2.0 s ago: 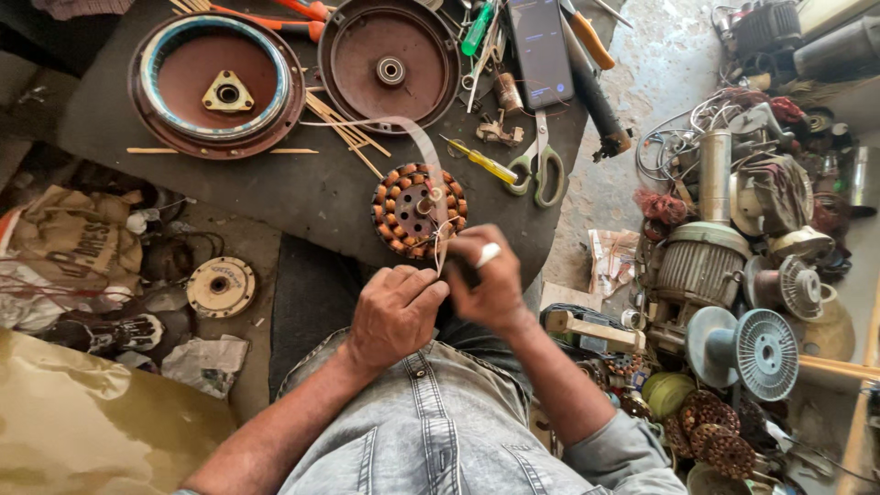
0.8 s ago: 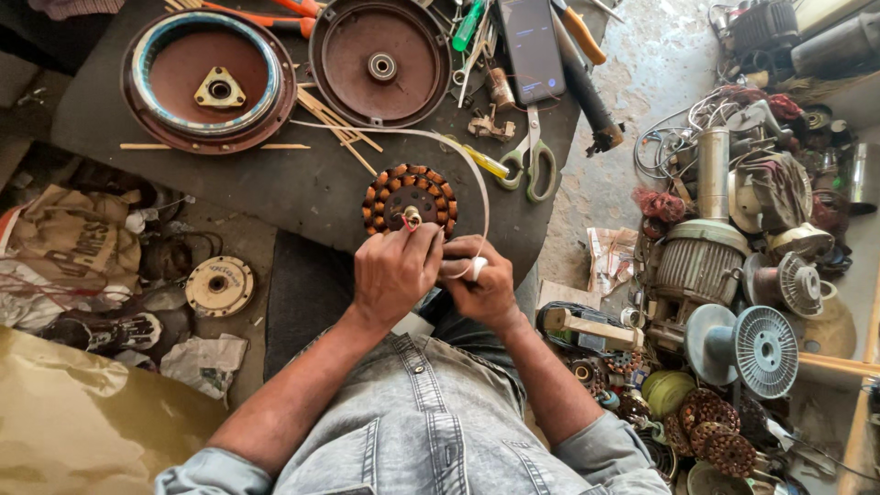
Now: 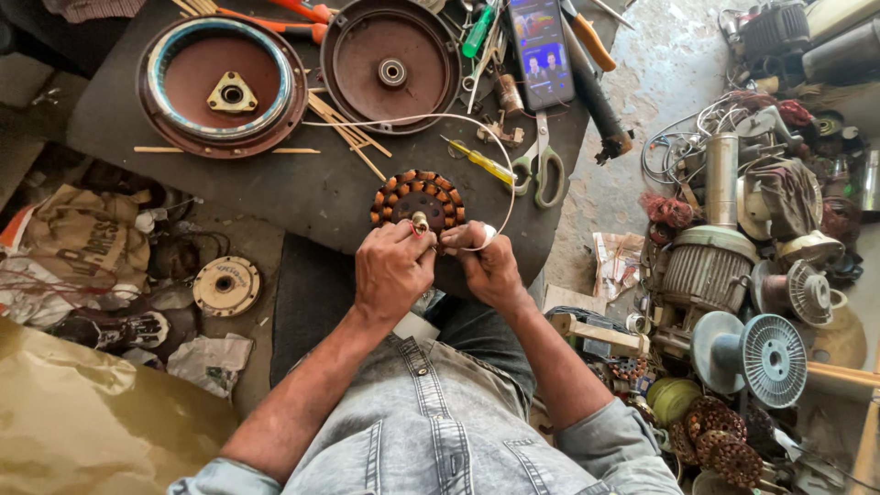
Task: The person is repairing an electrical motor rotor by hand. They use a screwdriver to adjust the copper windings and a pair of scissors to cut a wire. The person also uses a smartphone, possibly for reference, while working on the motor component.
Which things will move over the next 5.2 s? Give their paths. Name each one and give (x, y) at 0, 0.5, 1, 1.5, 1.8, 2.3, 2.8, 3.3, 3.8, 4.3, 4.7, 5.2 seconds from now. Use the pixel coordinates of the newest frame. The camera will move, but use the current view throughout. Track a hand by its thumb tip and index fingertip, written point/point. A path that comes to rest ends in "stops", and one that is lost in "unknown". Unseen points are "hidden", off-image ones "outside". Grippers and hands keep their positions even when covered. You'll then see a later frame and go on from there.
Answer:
round motor rotor with copper windings: (418, 213) (424, 213) (424, 212) (423, 214) (422, 210) (425, 204) (437, 211) (445, 216) (441, 207) (432, 209) (435, 208) (443, 209)
thin white wire: (485, 128) (506, 117) (490, 136) (496, 146) (487, 126) (485, 121) (512, 114) (524, 139) (521, 135) (515, 123) (488, 108) (493, 119)
green-handled scissors: (540, 155) (540, 155) (540, 155) (540, 155) (540, 155) (540, 155) (540, 155) (572, 156) (606, 240) (581, 346) (544, 300) (523, 270)
left hand: (433, 245)/(431, 241) (432, 252)/(435, 236) (431, 241)/(421, 241) (430, 249)/(430, 246) (432, 249)/(433, 244) (436, 240)/(437, 235) (455, 268)/(461, 238) (461, 268)/(451, 239) (468, 266)/(442, 231) (464, 253)/(459, 237) (447, 243)/(440, 231) (440, 248)/(448, 233)
right hand: (458, 246)/(454, 245) (517, 190)/(520, 172) (557, 127)/(580, 105) (463, 274)/(449, 253) (461, 270)/(466, 268) (451, 264)/(474, 263) (508, 268)/(489, 246) (552, 183)/(582, 186) (616, 286)/(622, 272) (561, 369)/(579, 357) (562, 334)/(569, 306) (551, 299)/(553, 277)

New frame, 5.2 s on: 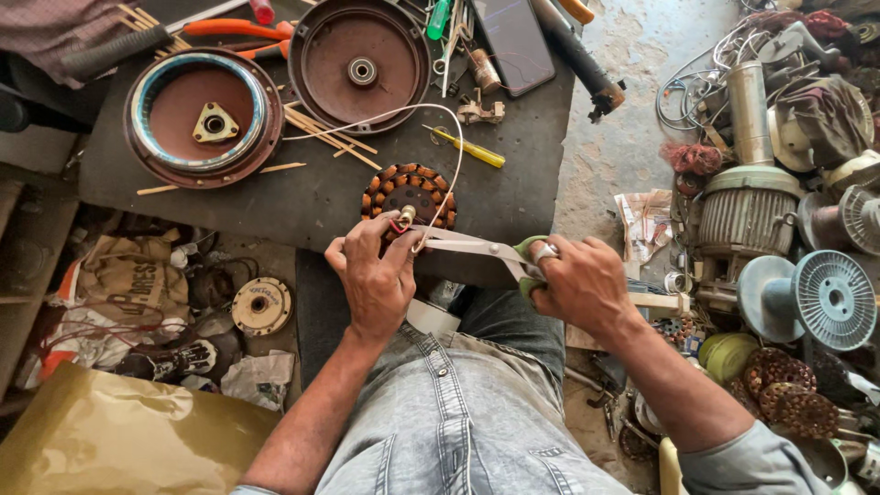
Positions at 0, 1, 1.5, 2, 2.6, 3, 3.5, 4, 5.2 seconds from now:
thin white wire: (440, 107) (440, 113) (435, 104) (392, 9) outside outside outside (455, 68) (455, 68)
green-handled scissors: (503, 253) (491, 255) (497, 250) (554, 194) (505, 162) (488, 129) (490, 136) stops
left hand: (414, 247)/(417, 230) (404, 244)/(412, 226) (403, 238)/(408, 225) (382, 180)/(375, 168) outside (290, 114)/(284, 124) (333, 137)/(341, 152) (323, 155)/(319, 148) (338, 165)/(335, 156)
right hand: (539, 278)/(538, 255) (523, 281)/(521, 257) (523, 275)/(529, 257) (551, 251)/(578, 218) (511, 210)/(531, 181) (482, 171)/(500, 146) (499, 205)/(507, 185) (538, 230)/(544, 210) (544, 125)/(537, 113)

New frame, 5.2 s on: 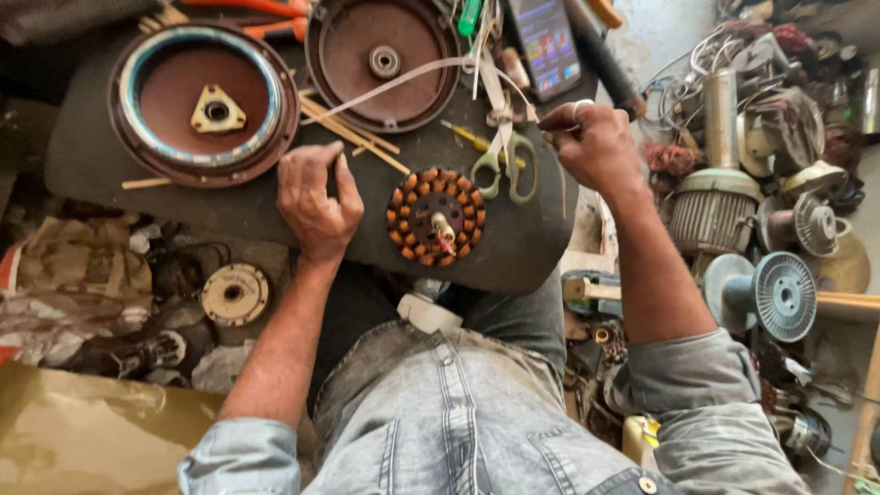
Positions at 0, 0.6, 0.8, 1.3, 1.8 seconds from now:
right hand: (554, 130)/(548, 117) (568, 184)/(579, 167) (529, 278)/(532, 267) (516, 327)/(502, 321) (521, 219)/(532, 189)

